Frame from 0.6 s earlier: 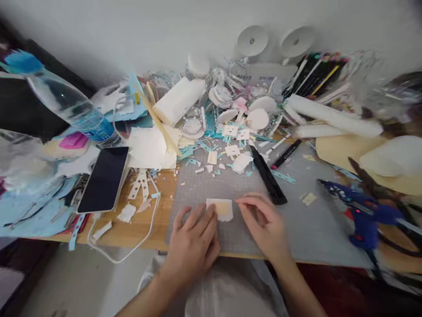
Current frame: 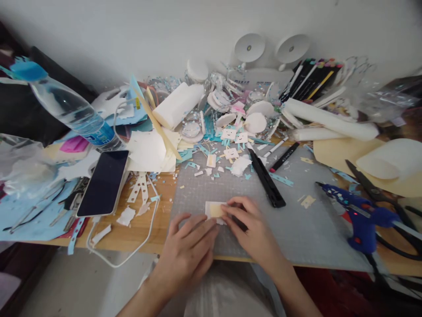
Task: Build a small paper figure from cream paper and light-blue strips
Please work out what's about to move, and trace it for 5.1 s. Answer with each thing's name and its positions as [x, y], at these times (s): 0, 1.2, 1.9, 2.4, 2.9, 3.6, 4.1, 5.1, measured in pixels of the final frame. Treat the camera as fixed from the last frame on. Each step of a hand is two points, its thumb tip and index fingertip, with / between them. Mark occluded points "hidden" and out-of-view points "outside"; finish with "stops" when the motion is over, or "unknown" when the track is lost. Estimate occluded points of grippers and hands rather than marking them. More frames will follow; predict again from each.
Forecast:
small cream paper rectangle: [217, 210] [231, 220] stops
white paper piece with torn edge: [214, 210] [204, 191] stops
blue hot glue gun: [358, 214] [361, 212] [312, 228] [271, 224] [271, 224] [274, 228] [266, 221] [278, 230]
left hand: [211, 237]/[223, 228] [223, 247]/[231, 228] [226, 260]/[232, 232] stops
right hand: [227, 214]/[220, 209] [340, 219]/[359, 219] [289, 231]/[306, 238] [274, 230]/[275, 222] [275, 230]/[275, 226] [279, 232]/[277, 226] [275, 225]/[273, 220] [289, 234]/[281, 226]

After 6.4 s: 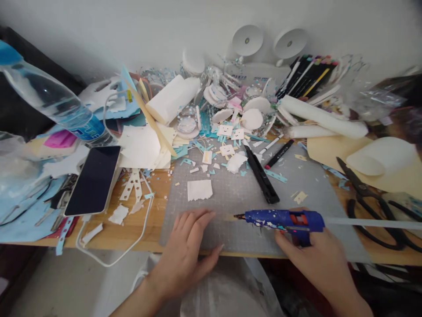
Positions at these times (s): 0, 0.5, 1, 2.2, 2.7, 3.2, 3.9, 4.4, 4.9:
small cream paper rectangle: [231, 217] [230, 224] [227, 240] [214, 223] [233, 246] [209, 209] [196, 188] stops
blue hot glue gun: [289, 222] [292, 214] [280, 214] hidden [346, 212] stops
left hand: [215, 242]/[216, 217] [220, 218]/[224, 210] [226, 260]/[240, 228] [213, 230]/[210, 215] [241, 276]/[220, 226] [209, 252]/[218, 217] [186, 213]/[193, 197] [184, 211]/[193, 197] [182, 212]/[193, 197]
right hand: [282, 227]/[286, 221] [276, 225]/[289, 234] [264, 228]/[272, 226] unknown

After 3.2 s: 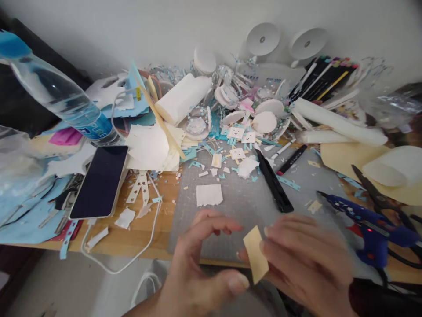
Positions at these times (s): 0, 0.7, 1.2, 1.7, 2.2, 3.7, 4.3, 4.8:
small cream paper rectangle: [226, 218] [206, 192] [205, 191] [205, 190] [205, 189] [224, 207] [235, 225] [234, 223]
white paper piece with torn edge: [209, 195] [202, 192] [202, 192] [203, 192] [203, 190] [223, 207] [234, 223] [234, 222]
blue hot glue gun: [366, 225] [366, 225] [366, 225] [366, 225] [366, 225] [366, 225] [376, 226] [381, 252]
left hand: [238, 277]/[237, 230] [197, 219]/[203, 202] [194, 217]/[203, 202] [192, 218]/[203, 202] [196, 215]/[203, 200] [233, 245]/[232, 217] [237, 259]/[238, 226] [239, 253]/[236, 223]

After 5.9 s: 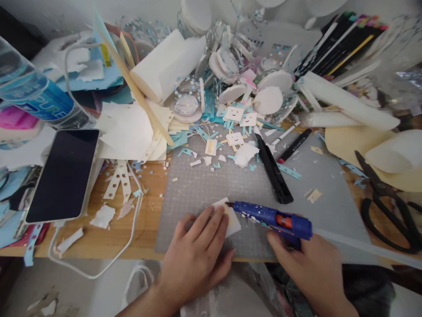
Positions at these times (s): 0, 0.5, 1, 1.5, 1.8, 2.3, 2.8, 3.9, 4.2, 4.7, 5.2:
blue hot glue gun: [278, 221] [280, 224] [281, 227] [288, 236] [295, 246] [285, 220] [281, 238] [269, 229] [298, 218] [289, 217] [278, 218]
left hand: [232, 247]/[230, 218] [230, 246]/[229, 219] [229, 247]/[229, 220] [228, 244]/[230, 221] [227, 244]/[229, 222] [219, 263]/[237, 244] outside outside [275, 311]/[297, 304] [222, 242]/[227, 219] [226, 238]/[226, 216]
right hand: [278, 226]/[277, 219] [279, 230]/[279, 224] [282, 233]/[280, 226] [289, 241]/[287, 232] [295, 253]/[294, 242] [288, 228]/[293, 217] [275, 240]/[287, 227] [269, 234]/[273, 218] [285, 232]/[286, 217] [276, 221]/[280, 218] [273, 220]/[274, 214]

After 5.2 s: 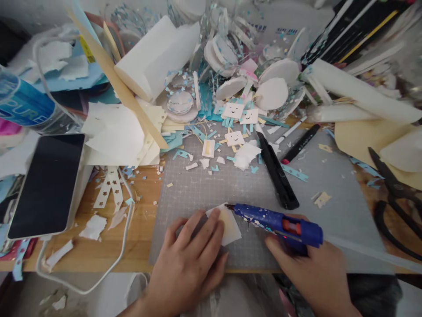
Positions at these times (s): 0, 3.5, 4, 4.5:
small cream paper rectangle: [228, 223] [228, 220] [220, 181] [228, 195]
white paper piece with torn edge: [227, 225] [227, 221] [219, 183] [228, 198]
blue hot glue gun: [282, 227] [380, 209] stops
left hand: [225, 250]/[225, 225] [223, 209]/[215, 212] [209, 180]/[202, 182] [221, 199]/[214, 190]

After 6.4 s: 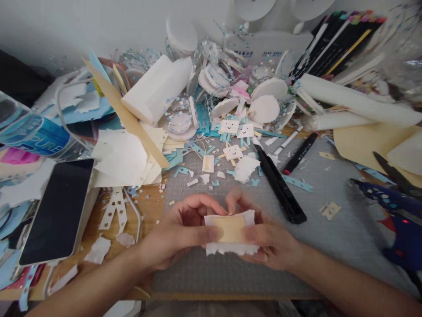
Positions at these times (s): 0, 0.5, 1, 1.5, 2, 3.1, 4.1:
small cream paper rectangle: [230, 228] [230, 228] [231, 230] [229, 233] [225, 219] [237, 220] [230, 234]
white paper piece with torn edge: [231, 233] [231, 233] [231, 235] [228, 232] [222, 220] [236, 221] [230, 232]
left hand: [223, 233]/[223, 216] [223, 233]/[222, 215] [221, 232]/[214, 224] [228, 231]/[222, 222] [218, 217]/[216, 219] [225, 220]/[224, 231] [222, 218]/[219, 223]
right hand: [242, 234]/[234, 214] [241, 232]/[238, 216] [244, 237]/[243, 220] [229, 253]/[242, 233] [227, 215]/[231, 219] [233, 198]/[236, 205] [221, 234]/[229, 221]

